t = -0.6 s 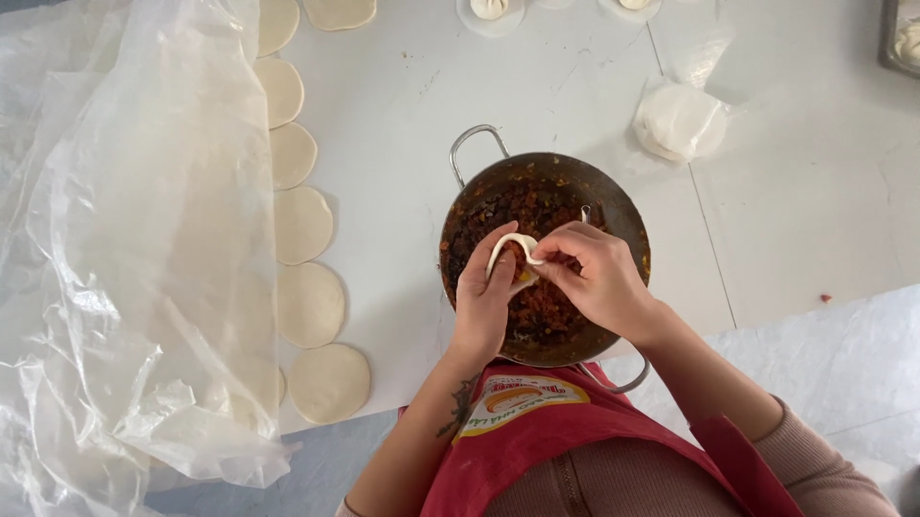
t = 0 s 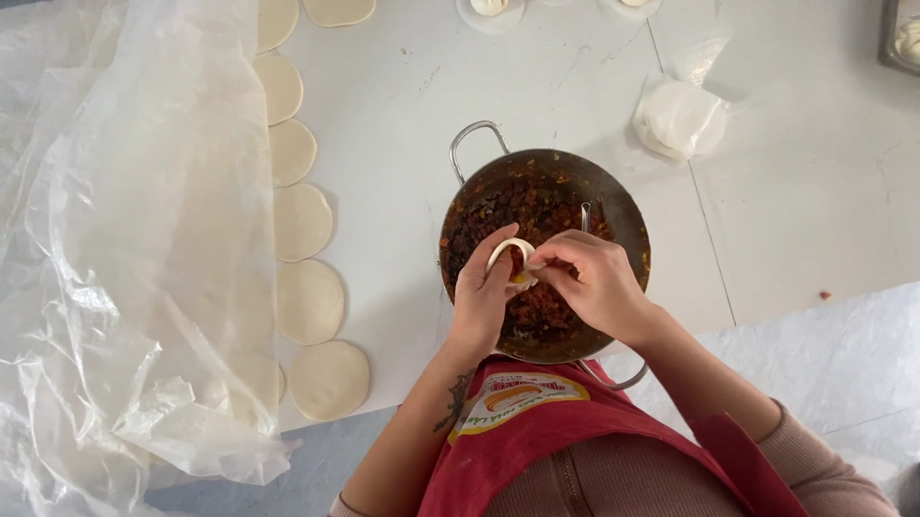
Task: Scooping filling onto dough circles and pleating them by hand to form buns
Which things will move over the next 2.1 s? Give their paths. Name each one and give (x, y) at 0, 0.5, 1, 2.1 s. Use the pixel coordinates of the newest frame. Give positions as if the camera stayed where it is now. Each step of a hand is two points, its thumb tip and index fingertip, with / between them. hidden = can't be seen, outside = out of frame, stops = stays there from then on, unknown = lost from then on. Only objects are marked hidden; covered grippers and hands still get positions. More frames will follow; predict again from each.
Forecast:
left hand: (501, 255)/(513, 230) (518, 267)/(513, 236) (505, 265)/(521, 237) (502, 250)/(518, 222)

